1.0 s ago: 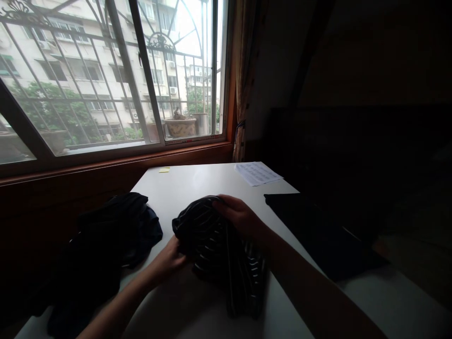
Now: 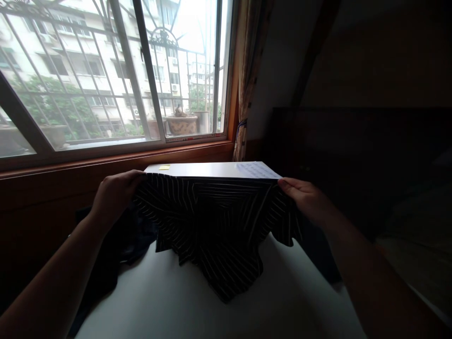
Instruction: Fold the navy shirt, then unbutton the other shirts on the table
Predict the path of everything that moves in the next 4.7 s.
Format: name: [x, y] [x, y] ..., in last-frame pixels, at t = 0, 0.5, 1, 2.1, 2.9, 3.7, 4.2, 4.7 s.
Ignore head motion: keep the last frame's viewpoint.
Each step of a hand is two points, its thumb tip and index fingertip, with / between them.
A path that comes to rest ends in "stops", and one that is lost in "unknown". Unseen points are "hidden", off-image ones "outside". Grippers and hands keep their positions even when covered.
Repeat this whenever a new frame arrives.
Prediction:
black shirt with white stripes: [219, 226] [229, 231] [260, 264] [230, 261] [231, 268] [216, 280] stops
left hand: [145, 176]/[147, 174] [140, 154]/[139, 155] [195, 213]/[194, 217] [139, 242]/[150, 244] [217, 336]/[226, 322] [173, 267]/[182, 258] [171, 246]/[182, 234] [177, 250]/[179, 243]
right hand: [278, 180]/[273, 190] [307, 177]/[305, 186] [295, 176]/[292, 180] [290, 181]/[288, 183] [254, 234]/[244, 223] [242, 227]/[242, 221] [228, 209]/[225, 202] [227, 212]/[224, 204]

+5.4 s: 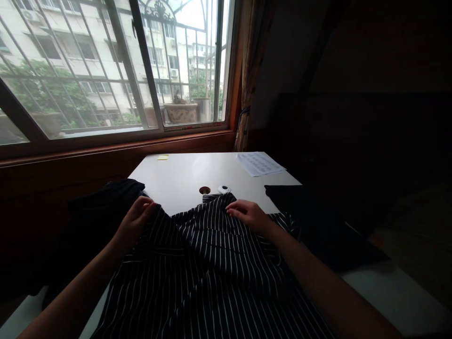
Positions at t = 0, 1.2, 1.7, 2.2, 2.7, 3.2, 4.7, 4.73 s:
black shirt with white stripes: [212, 268] [209, 258] [208, 264] stops
left hand: [156, 205]/[154, 208] [187, 219]/[190, 217] [199, 232]/[200, 230] [198, 228]/[198, 229] [198, 228]/[198, 228] [199, 231]/[198, 230] [194, 222]/[193, 227] [193, 221]/[192, 226]
right hand: [230, 212]/[226, 210] [211, 219]/[210, 226] [203, 242]/[199, 242] [206, 233]/[204, 227] [201, 233]/[204, 228] [202, 234]/[201, 236] [208, 233]/[205, 235] [208, 232]/[206, 233]

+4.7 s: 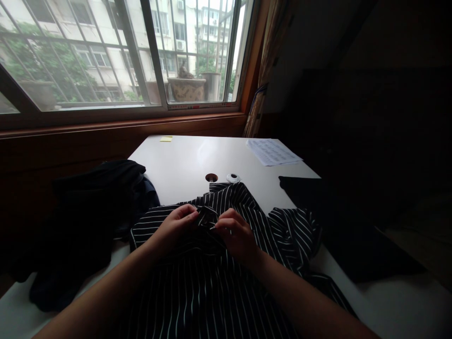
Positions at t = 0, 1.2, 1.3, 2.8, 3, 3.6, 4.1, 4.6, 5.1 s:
black shirt with white stripes: [215, 266] [216, 264] [216, 264] hidden [203, 266] [209, 267] [211, 265] stops
left hand: [200, 213]/[198, 218] [200, 213]/[197, 207] [199, 213]/[198, 207] unknown
right hand: [218, 229]/[215, 230] [215, 222]/[212, 211] [212, 225]/[211, 212] [226, 208]/[218, 208] [227, 208]/[220, 207] [284, 211]/[286, 207] [310, 188]/[310, 181] [308, 198]/[299, 200] [281, 244]/[274, 239]

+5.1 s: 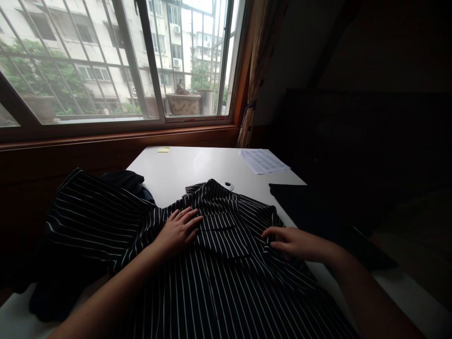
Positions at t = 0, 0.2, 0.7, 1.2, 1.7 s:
left hand: [198, 230]/[204, 217] [197, 230]/[204, 218] [196, 230]/[203, 221] [201, 232]/[209, 230] [213, 236]/[215, 236]
right hand: [271, 245]/[265, 242] [272, 238]/[269, 239] [231, 219]/[227, 218] [223, 221]/[217, 222] [219, 229]/[219, 232]

